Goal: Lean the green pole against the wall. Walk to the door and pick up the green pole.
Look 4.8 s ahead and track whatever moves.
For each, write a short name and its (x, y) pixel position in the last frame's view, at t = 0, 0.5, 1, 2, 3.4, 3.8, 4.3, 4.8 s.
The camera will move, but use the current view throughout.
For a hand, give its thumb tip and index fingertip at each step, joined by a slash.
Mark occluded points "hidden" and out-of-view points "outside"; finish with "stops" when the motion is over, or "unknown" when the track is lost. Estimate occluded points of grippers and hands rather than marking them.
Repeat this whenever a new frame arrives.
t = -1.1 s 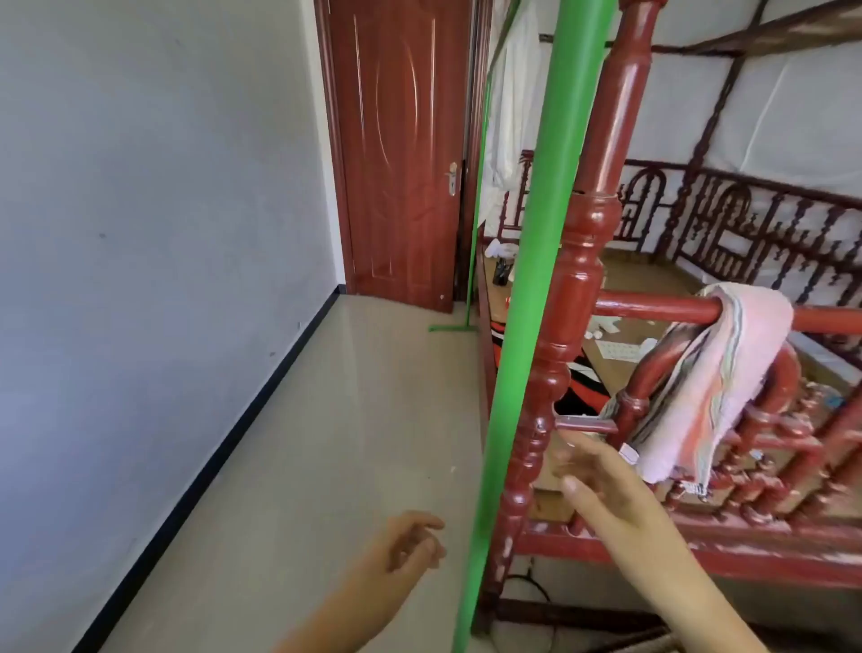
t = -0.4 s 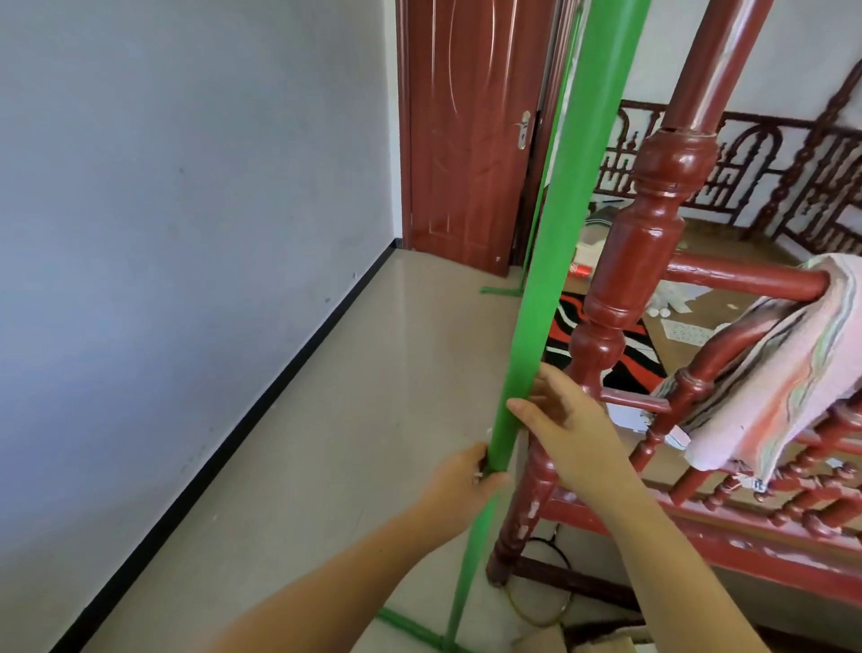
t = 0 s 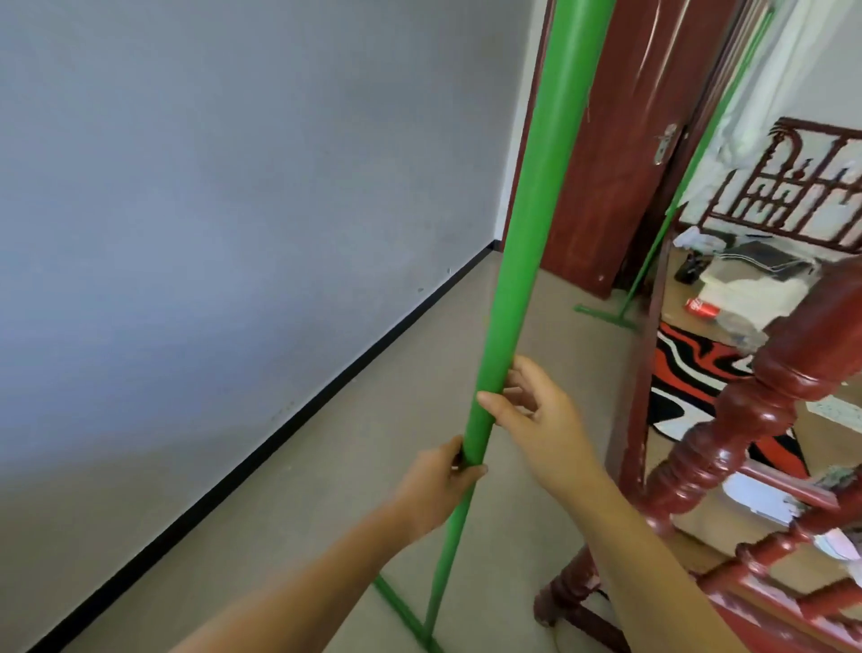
green pole with T-shaped base: (502, 337) (256, 296) (42, 322) outside (239, 447) stops
left hand: (484, 464)/(475, 462) (247, 389)/(241, 393) (40, 389)/(39, 391) outside (394, 403)/(410, 366) (454, 289)/(468, 262) (542, 251)/(549, 230) (586, 213)/(589, 200)
right hand: (477, 393)/(475, 372) (184, 316)/(189, 300) outside outside (524, 469)/(552, 443) (557, 338)/(580, 332) (634, 289)/(648, 274) (660, 246)/(671, 241)

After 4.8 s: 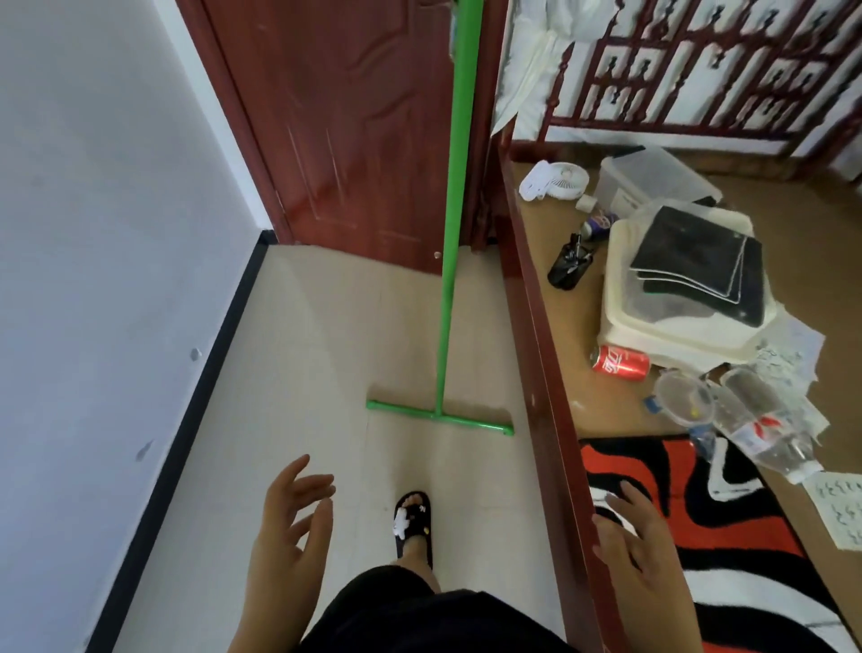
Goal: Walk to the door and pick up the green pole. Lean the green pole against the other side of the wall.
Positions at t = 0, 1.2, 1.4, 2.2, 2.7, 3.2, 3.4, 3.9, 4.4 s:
green pole with T-shaped base: (455, 209) (447, 97) (399, 91) (149, 101) (60, 103) (18, 98) (4, 92) (34, 60) (41, 51)
left hand: (331, 507)/(321, 463) (459, 185)/(454, 185) (421, 178)/(418, 178) (206, 165)/(202, 165) (119, 143)/(109, 151) (84, 138)/(77, 150) (93, 139)/(88, 148) (116, 113)/(107, 124) (126, 108)/(119, 117)
right hand: (595, 524)/(613, 480) (452, 130)/(439, 108) (409, 123)/(397, 97) (166, 99)/(144, 89) (73, 83)/(59, 86) (35, 77)/(25, 81) (49, 82)/(34, 90) (85, 51)/(71, 59) (99, 45)/(82, 53)

